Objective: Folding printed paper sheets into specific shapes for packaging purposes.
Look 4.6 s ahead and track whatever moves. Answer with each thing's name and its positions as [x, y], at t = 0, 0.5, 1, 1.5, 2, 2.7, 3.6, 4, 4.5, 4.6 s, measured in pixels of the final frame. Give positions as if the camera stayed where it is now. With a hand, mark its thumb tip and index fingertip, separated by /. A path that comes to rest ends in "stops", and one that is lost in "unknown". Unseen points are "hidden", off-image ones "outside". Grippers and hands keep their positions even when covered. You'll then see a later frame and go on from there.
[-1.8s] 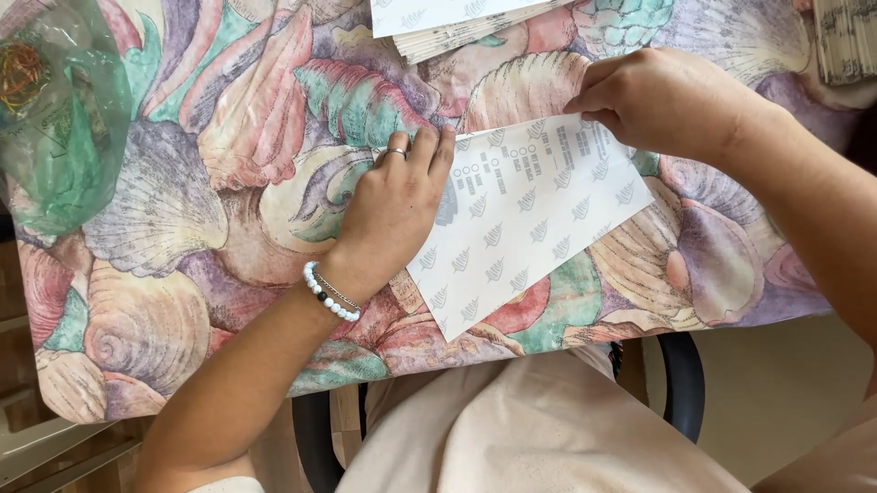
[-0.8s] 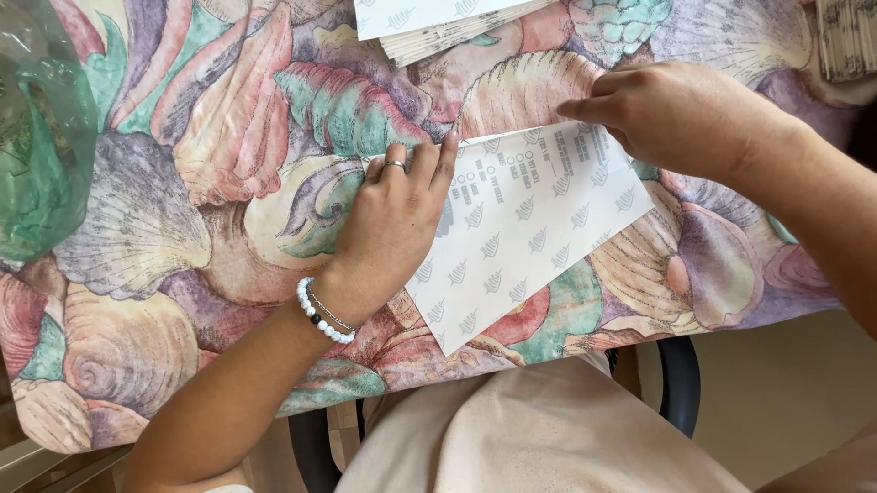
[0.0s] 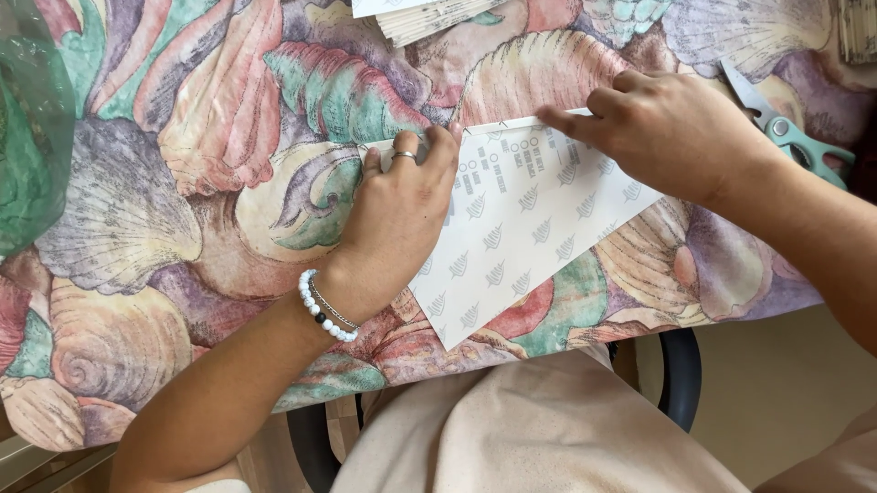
left hand: [429, 185]/[451, 130] [465, 169]/[464, 140] [452, 170]/[479, 116] [463, 169]/[499, 112] [466, 171]/[516, 109] [462, 166]/[505, 109] [420, 174]/[441, 124] [429, 175]/[460, 118] [551, 151]/[539, 91] [549, 153]/[540, 87]
right hand: [621, 113]/[545, 105] [600, 125]/[524, 102] [607, 117]/[527, 103] [606, 110]/[609, 116] [593, 121]/[577, 107] [650, 100]/[624, 104] [554, 133]/[525, 106] [643, 121]/[608, 101] [750, 155]/[735, 129] [725, 195]/[721, 168]

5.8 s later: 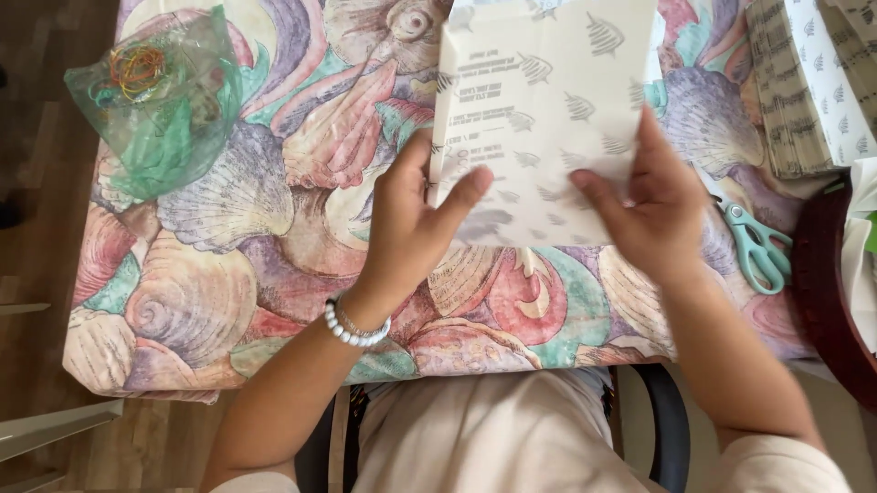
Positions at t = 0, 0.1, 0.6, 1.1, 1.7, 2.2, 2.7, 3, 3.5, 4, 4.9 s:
white leaf-printed paper sheet: [541, 123] [546, 153] [581, 216] [579, 199] [581, 222] [580, 216] [581, 207] [580, 214] [585, 216] [570, 215] [574, 221]
left hand: [482, 168]/[468, 127] [460, 180]/[438, 105] [481, 185]/[484, 164] [465, 188]/[472, 181] [464, 243]/[472, 239] [469, 252]/[477, 243] [472, 248]/[483, 230] [468, 251]/[476, 249] [469, 253]/[471, 251] [464, 248]/[464, 249] [470, 251]/[486, 250]
right hand: [572, 176]/[631, 97] [616, 179]/[647, 91] [596, 164]/[544, 146] [527, 269]/[521, 260] [520, 284]/[516, 270] [518, 282]/[513, 265] [515, 282]/[496, 254] [516, 283]/[497, 253] [525, 257]/[518, 254] [542, 251]/[533, 255] [597, 254]/[584, 253]

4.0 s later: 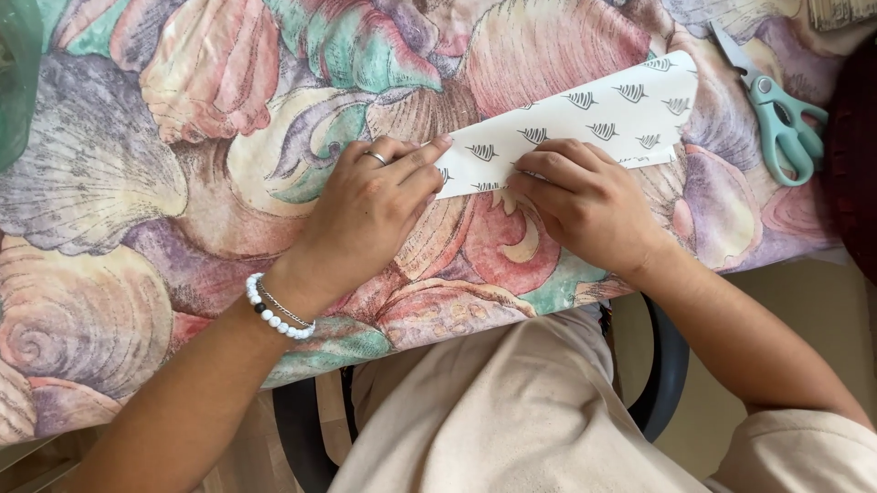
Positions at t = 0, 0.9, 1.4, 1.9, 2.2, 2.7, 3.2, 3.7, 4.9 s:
left hand: [430, 190]/[430, 190] [437, 194]/[457, 189] [434, 195]/[453, 198] [448, 192]/[446, 193] [455, 194]/[445, 191] [459, 194]/[453, 181] [440, 195]/[451, 196] [419, 187]/[461, 161] [433, 210]/[488, 188]
right hand: [529, 180]/[518, 186] [596, 171]/[581, 171] [610, 171]/[608, 165] [636, 165]/[610, 170] [631, 164]/[609, 171] [522, 194]/[508, 144] [486, 168]/[473, 128] [484, 169]/[472, 122] [500, 184]/[495, 177]

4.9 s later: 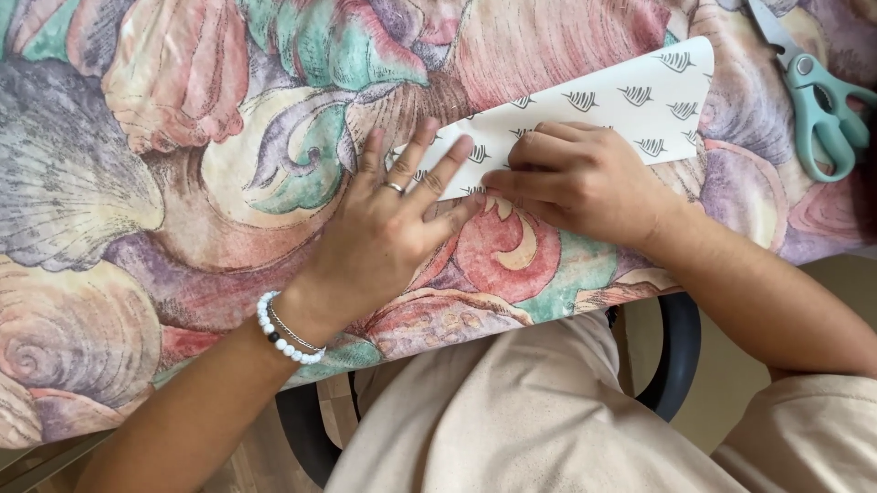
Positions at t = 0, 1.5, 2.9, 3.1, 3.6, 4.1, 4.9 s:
left hand: [424, 215]/[483, 192] [443, 191]/[458, 182] [447, 205]/[525, 178] [478, 201]/[521, 182] [460, 192]/[508, 175] [469, 170]/[540, 147] [499, 178]/[533, 154]
right hand: [495, 189]/[490, 180] [622, 170]/[621, 166] [612, 163]/[601, 156] [665, 159]/[636, 157] [687, 153]/[663, 150] [664, 160]/[667, 158] [635, 166]/[628, 157]

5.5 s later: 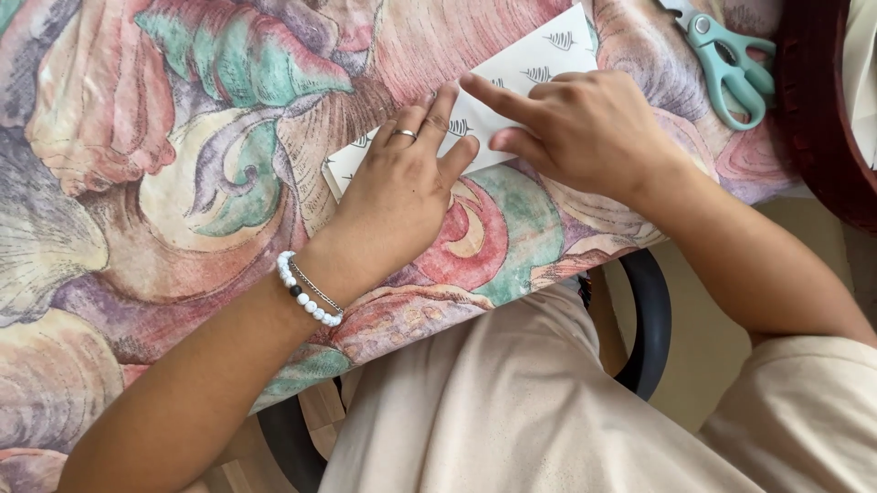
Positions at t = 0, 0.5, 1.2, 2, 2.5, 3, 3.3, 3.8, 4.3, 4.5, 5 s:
white leaf-printed paper sheet: [482, 110] [502, 109] [498, 119] [514, 53] outside stops
left hand: [436, 177]/[467, 146] [437, 179]/[484, 144] [440, 180]/[478, 126] [367, 210]/[339, 124] [337, 182]/[286, 96] [335, 177]/[283, 92] [334, 180]/[286, 97] [334, 177]/[286, 97] [332, 176]/[283, 92] [334, 174]/[292, 92] outside
right hand: [492, 150]/[470, 80] [582, 8]/[633, 55] [490, 64]/[490, 57] outside unknown

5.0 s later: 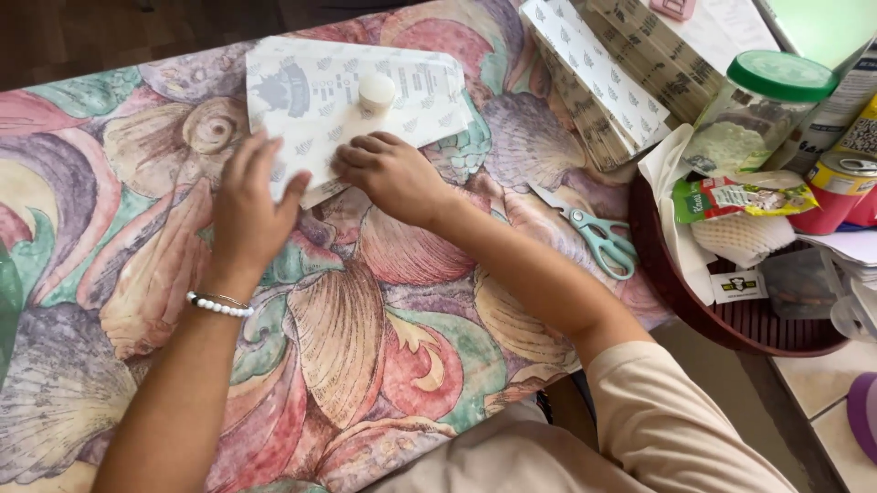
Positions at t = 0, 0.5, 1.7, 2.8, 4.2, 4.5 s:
bunch of flat printed paper sheets: [326, 192] [326, 192] [326, 192] [320, 185] [250, 236] [291, 219]
left hand: [314, 173]/[277, 139] [329, 204]/[286, 160] [311, 171]/[266, 137] [290, 162]/[271, 137] [177, 255]/[157, 216] [213, 240]/[187, 206]
right hand: [337, 181]/[337, 169] [355, 145]/[355, 145] [341, 151]/[343, 148] [341, 162]/[332, 134] [438, 89]/[412, 76] [411, 200]/[425, 117]

